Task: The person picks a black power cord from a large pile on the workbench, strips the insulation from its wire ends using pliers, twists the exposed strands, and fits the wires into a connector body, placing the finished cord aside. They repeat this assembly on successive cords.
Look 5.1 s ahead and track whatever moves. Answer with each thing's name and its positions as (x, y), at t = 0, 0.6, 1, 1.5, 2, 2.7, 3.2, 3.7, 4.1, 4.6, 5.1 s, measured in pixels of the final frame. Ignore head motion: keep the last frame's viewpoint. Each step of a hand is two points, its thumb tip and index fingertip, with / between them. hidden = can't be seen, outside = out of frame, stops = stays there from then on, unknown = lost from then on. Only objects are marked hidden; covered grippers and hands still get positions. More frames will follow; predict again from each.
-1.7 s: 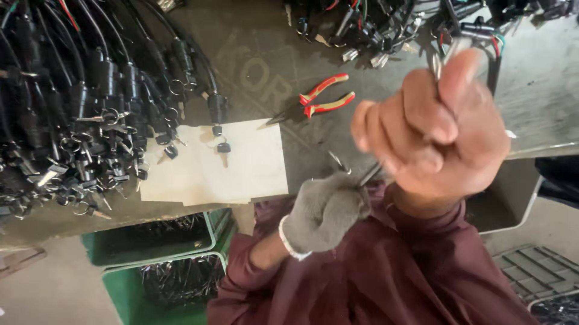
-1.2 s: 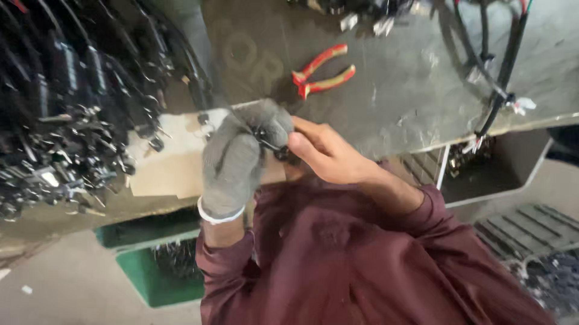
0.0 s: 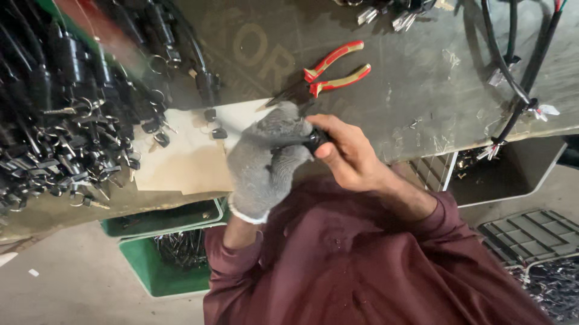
red and yellow pliers: (321, 79) (321, 79) (321, 79) (324, 88) (320, 132) (326, 139) (330, 141) (330, 146) (343, 147) (340, 81) (340, 81)
black cord with key switch: (276, 140) (275, 110) (289, 91) (283, 112) (344, 141) (323, 105) (331, 103) (329, 139) (361, 144) (12, 90) (12, 90)
left hand: (306, 146)/(298, 131) (322, 166)/(321, 148) (307, 141)/(311, 130) (278, 145)/(281, 129) (322, 180)/(296, 122) (312, 157)/(280, 118) (315, 161)/(288, 119) (323, 179)/(298, 127) (323, 197)/(329, 138) (179, 104)/(91, 79) (292, 134)/(265, 89)
right hand: (316, 148)/(308, 127) (320, 157)/(315, 158) (310, 146)/(302, 129) (317, 103)/(331, 64) (318, 139)/(323, 119) (309, 130)/(326, 117) (321, 139)/(327, 123) (315, 144)/(328, 133) (301, 147)/(326, 132) unknown

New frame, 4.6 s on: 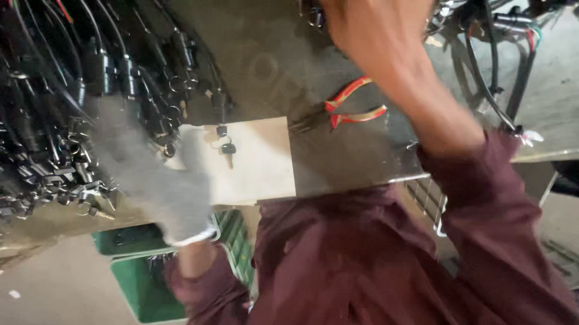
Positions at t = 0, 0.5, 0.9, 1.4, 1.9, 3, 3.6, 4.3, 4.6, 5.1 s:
black cord with key switch: hidden (348, 113) (318, 113) (302, 175) (394, 212) (225, 176) (230, 163) (277, 110) (275, 118) (279, 117)
left hand: (197, 124)/(125, 100) (297, 153)/(274, 113) (313, 187)/(315, 170) (258, 159)/(273, 157) (399, 246)/(409, 229) (308, 167)/(293, 156) (311, 165)/(302, 151) (320, 159)/(305, 133) (323, 165)/(326, 133) (325, 172)/(327, 162)

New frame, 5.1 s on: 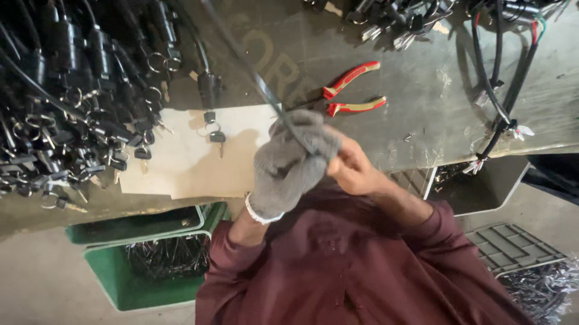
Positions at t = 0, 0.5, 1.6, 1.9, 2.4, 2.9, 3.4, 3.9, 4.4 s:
black cord with key switch: (274, 104) (307, 154) (349, 196) (324, 132) (336, 135) (348, 118) (354, 118) (364, 114) (354, 121)
left hand: (323, 165)/(326, 155) (308, 189)/(298, 136) (322, 195)/(327, 172) (315, 165)/(297, 103) (309, 160)/(310, 131) (283, 163)/(301, 131) (316, 153)/(312, 137) (319, 162)/(319, 140) (331, 163)/(323, 148)
right hand: (330, 163)/(307, 134) (325, 142)/(316, 128) (357, 213)/(341, 205) (346, 129)/(331, 113) (290, 165)/(346, 115) (321, 166)/(321, 145) (360, 164)/(341, 160) (362, 157)/(352, 149) (367, 165)/(349, 174)

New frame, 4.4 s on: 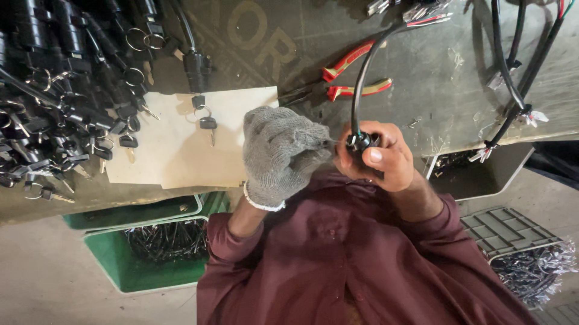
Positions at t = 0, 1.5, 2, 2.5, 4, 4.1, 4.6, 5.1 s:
black cord with key switch: (356, 104) (535, 141) hidden hidden hidden hidden hidden hidden
black cord with key switch: hidden hidden hidden hidden (421, 107) (424, 104) (419, 106) (402, 111)
left hand: (330, 150)/(321, 135) (296, 128)/(286, 91) (293, 122)/(282, 79) (344, 131)/(324, 81) (346, 159)/(342, 109) (348, 157)/(344, 109) (327, 136)/(341, 108) (318, 128)/(329, 105)
right hand: (369, 153)/(349, 162) (551, 139)/(531, 91) unknown

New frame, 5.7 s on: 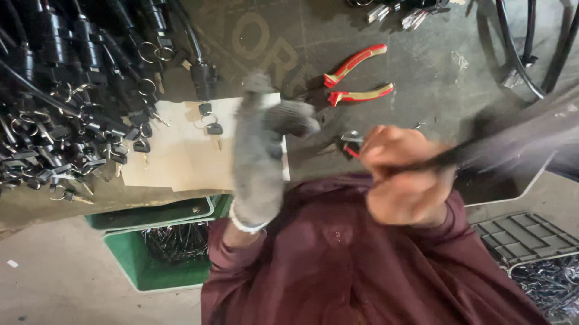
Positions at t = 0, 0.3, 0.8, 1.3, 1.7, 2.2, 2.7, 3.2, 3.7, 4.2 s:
black cord with key switch: (425, 164) (267, 150) (390, 195) (272, 137) (235, 152) (223, 147) (241, 102) (236, 138) (254, 98) (231, 89)
left hand: (280, 159)/(260, 112) (267, 158)/(286, 127) (377, 205)/(386, 196) (271, 141)/(276, 119) (291, 151)/(269, 121) (311, 146)/(296, 132) (301, 139)/(271, 105) (317, 167)/(324, 139) (314, 151)/(315, 129) (269, 133)/(282, 107)
right hand: (384, 171)/(372, 146) (300, 166)/(299, 149) outside/(484, 203) (298, 147)/(281, 112) (315, 137)/(309, 111) (321, 146)/(311, 112) (313, 135)/(304, 118) (320, 156)/(320, 160) (315, 149)/(310, 121) (323, 141)/(340, 79)

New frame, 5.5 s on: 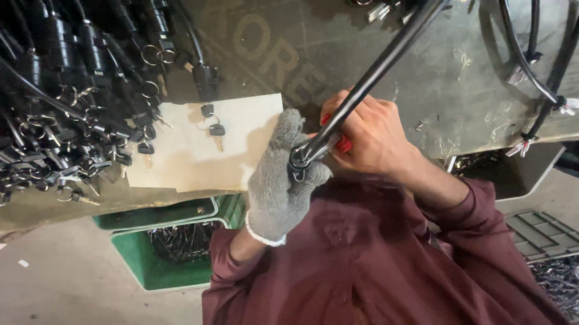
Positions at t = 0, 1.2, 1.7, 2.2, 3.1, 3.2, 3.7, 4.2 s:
red and yellow pliers: (335, 140) (329, 145) (356, 76) stops
black cord with key switch: (348, 107) (359, 120) (54, 103) (7, 72) stops
black cord with key switch: hidden hidden hidden hidden (265, 198) (252, 200) (415, 225) (235, 117)
left hand: (323, 165)/(287, 119) (318, 180)/(295, 142) (151, 93)/outside (322, 122)/(287, 84) (247, 174)/(247, 151) (254, 178)/(256, 155) (384, 234)/(393, 212) (283, 135)/(284, 124)
right hand: (317, 137)/(332, 118) (311, 145)/(317, 127) unknown

